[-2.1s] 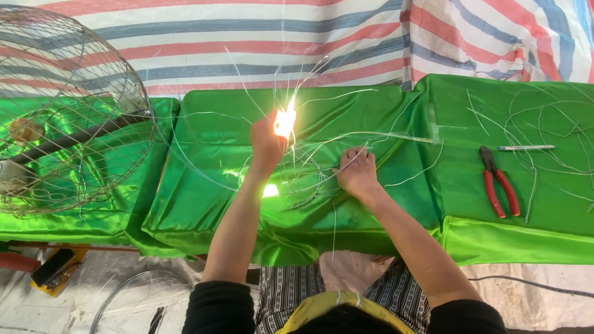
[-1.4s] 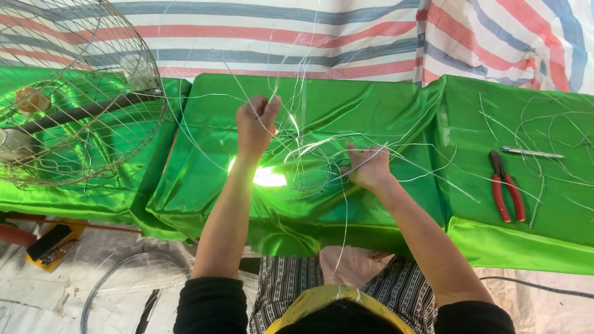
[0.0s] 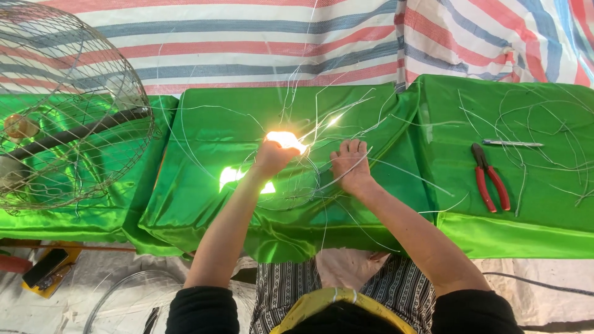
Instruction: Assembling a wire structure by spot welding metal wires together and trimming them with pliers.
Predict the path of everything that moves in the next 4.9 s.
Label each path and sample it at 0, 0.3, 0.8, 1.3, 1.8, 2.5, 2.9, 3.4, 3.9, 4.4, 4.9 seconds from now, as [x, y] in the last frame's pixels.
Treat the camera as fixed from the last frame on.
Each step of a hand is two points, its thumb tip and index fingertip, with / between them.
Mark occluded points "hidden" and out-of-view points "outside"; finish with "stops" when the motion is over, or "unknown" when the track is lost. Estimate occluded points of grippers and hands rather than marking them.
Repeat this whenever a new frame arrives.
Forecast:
silver wire frame with loose spokes: [302, 158] [299, 158] [292, 159] [292, 158] [289, 157] [297, 156] [297, 159] [297, 161] [297, 163] [301, 162] [301, 161]
left hand: [299, 152]/[294, 148] [281, 142]/[280, 136] [274, 130]/[273, 141] [279, 128]/[277, 137] [274, 129]/[264, 132] [261, 131]/[258, 103] [273, 131]/[270, 101] [287, 159]/[278, 151] [296, 181]/[282, 128] [291, 175]/[288, 172] [296, 172]/[286, 167]
right hand: [335, 171]/[340, 161] [335, 173]/[344, 168] [329, 179]/[339, 159] [320, 185]/[308, 170] [315, 181]/[306, 181] [327, 175]/[317, 177] [327, 179]/[317, 173] [327, 177]/[320, 173] [327, 176]/[318, 177] [325, 177]/[318, 185] [322, 180]/[316, 185]

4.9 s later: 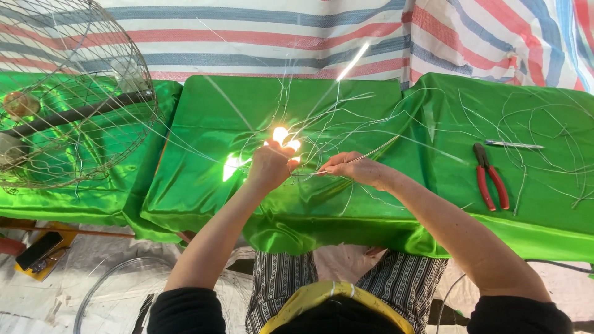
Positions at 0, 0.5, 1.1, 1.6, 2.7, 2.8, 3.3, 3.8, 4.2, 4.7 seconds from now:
silver wire frame with loose spokes: [304, 151] [301, 150] [296, 149] [296, 149] [306, 149] [306, 149] [304, 150] [303, 150] [300, 149] [293, 144]
left hand: [298, 163]/[288, 157] [273, 149]/[267, 151] [279, 141]/[264, 148] [267, 146]/[268, 142] [282, 150]/[279, 137] [280, 149]/[277, 137] [280, 146]/[283, 142] [284, 137]/[281, 144] [281, 140]/[275, 135] [267, 142]/[257, 146]
right hand: [326, 170]/[318, 175] [327, 171]/[320, 173] [329, 157]/[320, 168] [333, 170]/[324, 175] [350, 176]/[339, 161] [359, 182]/[345, 166] [370, 187]/[361, 182] [373, 177]/[370, 168] [377, 177]/[370, 171] [357, 190]/[360, 183]

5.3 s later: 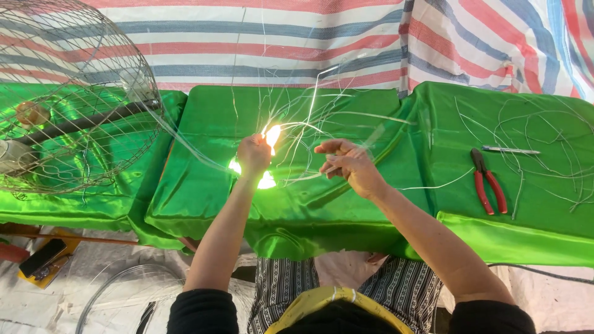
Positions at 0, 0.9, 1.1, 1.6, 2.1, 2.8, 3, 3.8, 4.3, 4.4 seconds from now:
silver wire frame with loose spokes: [293, 148] [288, 148] [288, 149] [290, 149] [290, 147] [277, 148] [275, 147] [272, 151] stops
left hand: [264, 149]/[267, 152] [270, 135]/[273, 153] [268, 134]/[273, 153] [264, 133]/[268, 153] [278, 133]/[269, 158] [260, 126]/[264, 156] [254, 123]/[263, 155] [246, 119]/[268, 147] [250, 121]/[261, 143] [244, 120]/[257, 140]
right hand: [327, 157]/[324, 146] [313, 168]/[304, 147] [313, 160]/[306, 148] [346, 139]/[331, 140] [336, 120]/[323, 126] [308, 134]/[285, 131] [313, 128]/[289, 131] [277, 165]/[265, 177] [293, 152]/[277, 159] [296, 149]/[279, 159]

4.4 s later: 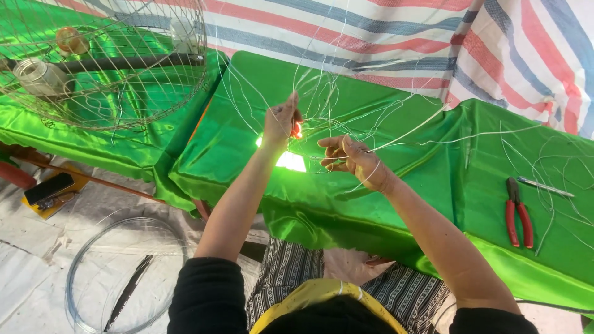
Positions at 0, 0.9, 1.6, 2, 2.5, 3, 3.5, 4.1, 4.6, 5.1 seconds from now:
silver wire frame with loose spokes: [316, 135] [323, 135] [318, 136] [320, 137] [329, 139] [333, 138] [332, 140] [332, 140] [328, 140] [330, 144]
left hand: [295, 95]/[301, 119] [303, 97]/[303, 120] [289, 100]/[292, 113] [297, 99]/[297, 117] [312, 128]/[314, 119] [313, 131]/[308, 102] [319, 125]/[310, 119] [316, 130]/[313, 118] [306, 129]/[309, 128] [324, 132]/[322, 132]
right hand: [346, 136]/[321, 142] [320, 176]/[319, 164] [323, 165]/[328, 160] [325, 165]/[330, 164] [330, 157]/[333, 161] stops

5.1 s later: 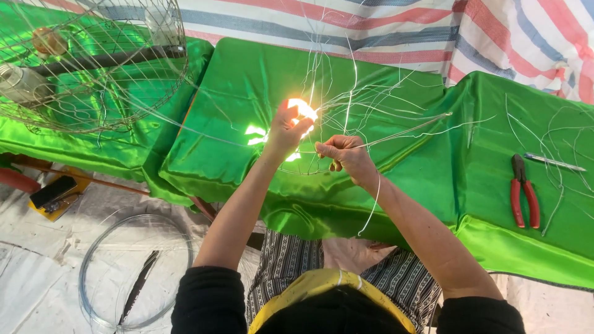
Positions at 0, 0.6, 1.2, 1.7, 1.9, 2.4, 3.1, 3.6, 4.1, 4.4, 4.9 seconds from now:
left hand: [312, 119]/[310, 119] [315, 122]/[311, 122] [295, 166]/[293, 166] [295, 175]/[305, 171] [303, 175]/[315, 173] [302, 179]/[312, 177] stops
right hand: [315, 145]/[321, 153] [314, 148]/[320, 156] [318, 146]/[324, 154] [325, 137]/[332, 149] [330, 137]/[337, 150] [331, 140]/[338, 154] [334, 150]/[341, 142] [358, 143]/[368, 129] [358, 163]/[363, 143] [357, 170]/[361, 145] [350, 174]/[362, 144]

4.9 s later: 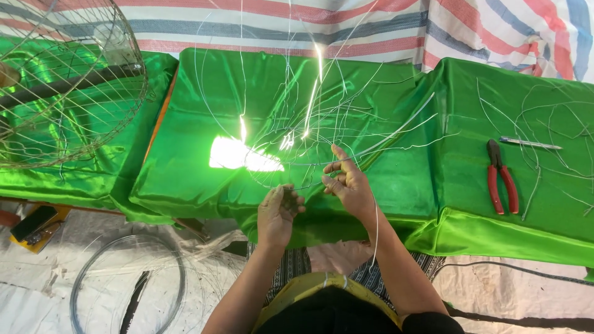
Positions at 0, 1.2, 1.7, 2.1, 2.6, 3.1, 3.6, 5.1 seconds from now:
silver wire frame with loose spokes: [297, 144] [302, 146] [302, 143] [301, 146] [304, 152] [305, 154] [306, 154] [304, 149]
red-handled cutting pliers: [499, 175] [499, 175] [500, 168] [509, 171] [493, 190] [367, 232] [335, 240] [323, 225]
left hand: [277, 189]/[290, 186] [276, 184]/[289, 188] [279, 185]/[292, 186] [287, 197]/[294, 190] [282, 197]/[284, 194] [296, 186]/[289, 186] [302, 186]/[291, 193] [288, 182]/[287, 181]
right hand: [325, 179]/[334, 147] [448, 191]/[452, 187] [485, 185]/[504, 188] [512, 181]/[517, 191] [490, 209]/[482, 203] [373, 253]/[365, 246] [337, 253]/[332, 251] [324, 229]/[316, 228]

